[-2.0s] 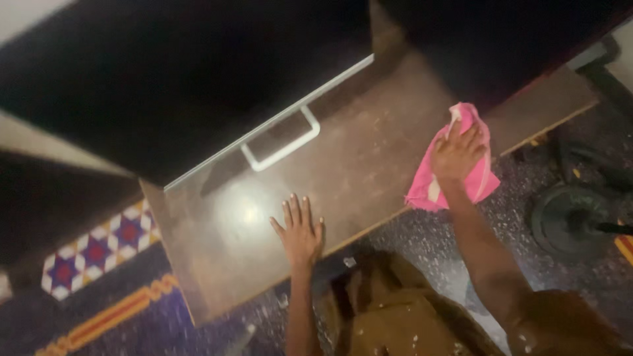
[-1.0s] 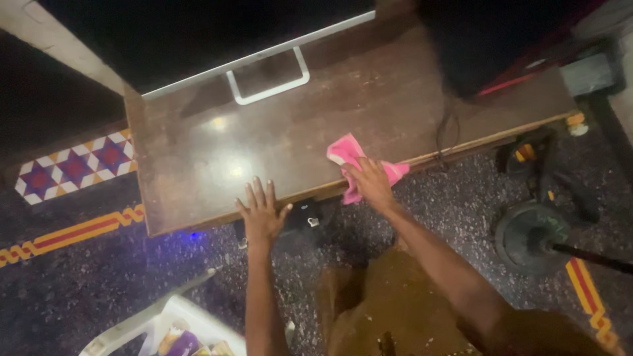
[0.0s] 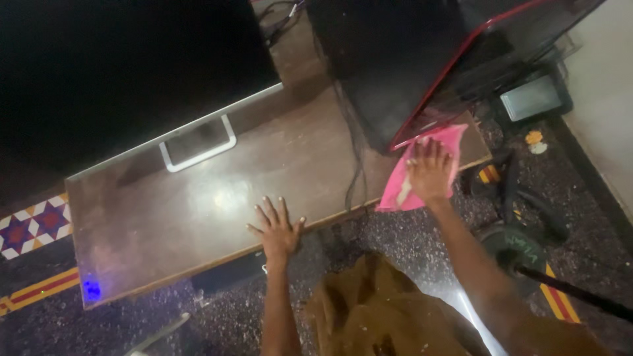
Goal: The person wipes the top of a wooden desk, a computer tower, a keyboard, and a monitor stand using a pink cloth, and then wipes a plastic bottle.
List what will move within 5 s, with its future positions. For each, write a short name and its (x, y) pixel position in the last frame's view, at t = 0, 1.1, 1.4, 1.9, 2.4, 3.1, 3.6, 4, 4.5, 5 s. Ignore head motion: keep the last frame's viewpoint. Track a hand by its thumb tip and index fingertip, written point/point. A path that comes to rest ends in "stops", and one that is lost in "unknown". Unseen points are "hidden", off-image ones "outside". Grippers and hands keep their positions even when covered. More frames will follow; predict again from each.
pink cloth: (421, 170) (450, 139) (453, 135) (455, 134) (467, 140) (427, 79) (389, 31) (379, 13) (402, 50) (412, 77)
left hand: (303, 218)/(280, 196) (300, 212)/(277, 192) (300, 213)/(277, 192) (293, 188)/(275, 176) outside (487, 25)/outside (431, 19)/outside (438, 16)/outside outside (492, 4)/outside
right hand: (409, 160)/(420, 140) (437, 129)/(452, 112) (437, 127)/(447, 109) (441, 127)/(449, 106) (450, 149)/(450, 125) (408, 74)/(401, 56) (370, 19)/(365, 4) outside (387, 37)/(387, 20) (397, 73)/(391, 58)

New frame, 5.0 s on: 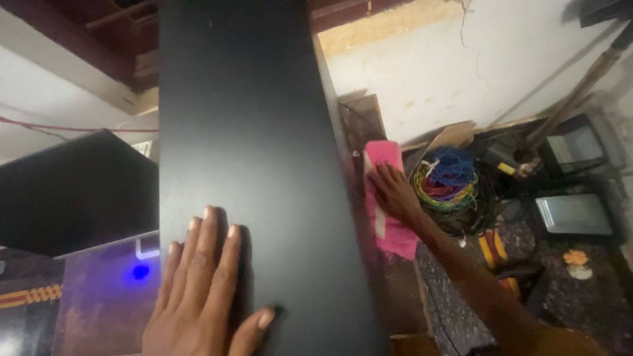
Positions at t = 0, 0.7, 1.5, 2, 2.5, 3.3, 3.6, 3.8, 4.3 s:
pink cloth: (390, 198) (367, 117) (425, 246) (424, 352) (351, 326) (250, 290) (251, 299) (244, 316) (253, 272)
left hand: (267, 307)/(227, 231) (234, 281)/(215, 243) outside/(230, 269) outside/(191, 293) unknown
right hand: (374, 190)/(371, 173) (352, 93)/(351, 87) (413, 217)/(397, 196) (412, 324)/(397, 299) (380, 353)/(361, 341) (241, 285)/(228, 262) (243, 318)/(233, 291) (235, 332)/(224, 309) (235, 269)/(234, 243)

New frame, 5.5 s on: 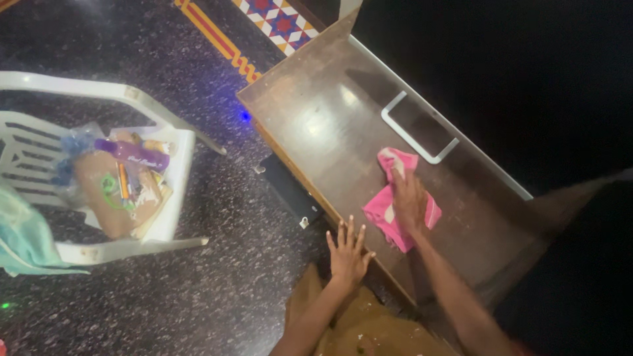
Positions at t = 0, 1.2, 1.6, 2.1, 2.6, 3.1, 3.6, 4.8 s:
pink cloth: (400, 200) (378, 144) (366, 116) (354, 89) (321, 86) (299, 94) (316, 138) (362, 278)
left hand: (374, 253)/(363, 225) (325, 153)/(306, 132) (317, 152)/(297, 130) (322, 159)/(299, 135) (325, 156)/(303, 131) (313, 164)/(302, 143) (289, 178)/(283, 162) (323, 168)/(310, 165)
right hand: (399, 184)/(400, 166) (355, 142)/(358, 120) (347, 108)/(355, 88) (335, 81)/(342, 62) (301, 86)/(303, 63) (278, 103)/(276, 84) (295, 152)/(291, 129) (374, 264)/(380, 258)

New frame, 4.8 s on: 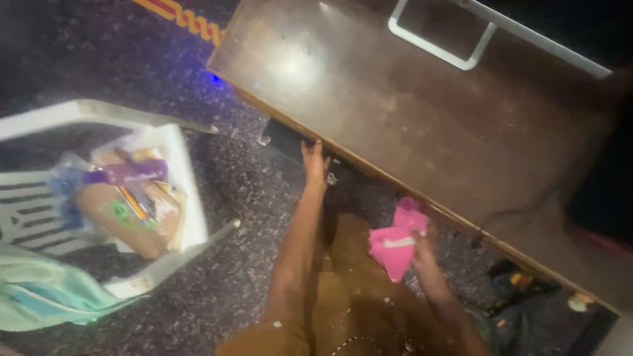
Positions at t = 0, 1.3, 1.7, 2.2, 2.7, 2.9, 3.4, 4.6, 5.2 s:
pink cloth: (399, 239) (386, 223) (459, 233) (460, 244) (460, 255) (460, 259) (438, 318) (387, 322) (311, 204)
sliding wooden keyboard tray: hidden hidden hidden hidden hidden hidden (371, 228) (373, 238) (349, 227)
left hand: (317, 142)/(301, 141) (286, 120)/(289, 116) (290, 108)/(301, 106) (282, 20)/(291, 23) (281, 88)/(282, 89) (281, 128)/(280, 128) (266, 179)/(259, 167) (285, 204)/(283, 183) (208, 171)/(186, 154)
right hand: (406, 222)/(409, 212) (427, 210)/(426, 207) (499, 242)/(503, 231) (607, 121)/(600, 112) (545, 190)/(539, 182) (514, 247)/(509, 240) (483, 305)/(477, 303) (394, 300)/(417, 294) (288, 179)/(305, 159)

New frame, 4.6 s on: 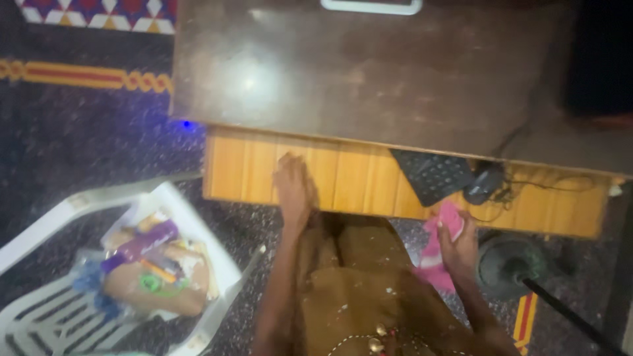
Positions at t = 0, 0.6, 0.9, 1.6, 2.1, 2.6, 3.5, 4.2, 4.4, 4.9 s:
pink cloth: (441, 247) (327, 171) (278, 162) (293, 181) (421, 234) (433, 209) (431, 198) (417, 200) (409, 199) (403, 201)
sliding wooden keyboard tray: (396, 184) (374, 180) (370, 174) (396, 198) stops
black keyboard: (431, 175) (431, 175) (431, 175) (431, 175) (431, 175) (429, 176) (432, 177) (342, 168) (331, 170) (331, 173)
left hand: (304, 179)/(295, 160) (222, 180)/(195, 173) (223, 183)/(198, 174) (257, 161)/(235, 146) (330, 121)/(322, 107) (336, 112)/(329, 106) (339, 107)/(337, 107) (275, 171)/(255, 157) (260, 181)/(241, 168) (253, 190)/(237, 177)
right hand: (439, 224)/(459, 212) (297, 157)/(305, 133) (240, 146)/(250, 129) (299, 215)/(280, 203) (420, 235)/(434, 214) (441, 209)/(465, 193) (438, 199)/(463, 187) (423, 197)/(442, 178) (415, 195)/(432, 173) (412, 200)/(428, 176)

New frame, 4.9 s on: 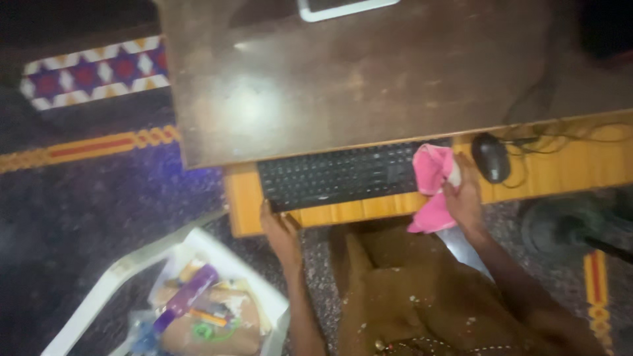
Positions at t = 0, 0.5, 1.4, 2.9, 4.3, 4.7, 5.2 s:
pink cloth: (435, 186) (360, 194) (346, 194) (458, 219) (570, 196) (575, 197) (550, 241)
black wired mouse: (491, 157) (491, 157) (491, 157) (491, 157) (483, 173) (492, 182) (494, 178)
left hand: (283, 212)/(264, 202) (291, 219)/(266, 205) (297, 214)/(270, 202) (302, 203)/(283, 189) (471, 181)/(480, 165) (494, 198)/(475, 173) (505, 188)/(473, 173)
right hand: (444, 183)/(455, 154) (342, 189)/(340, 169) (333, 191)/(313, 172) (464, 219)/(460, 194) (546, 158)/(540, 140) (574, 149)/(575, 146) (534, 196)/(536, 187)

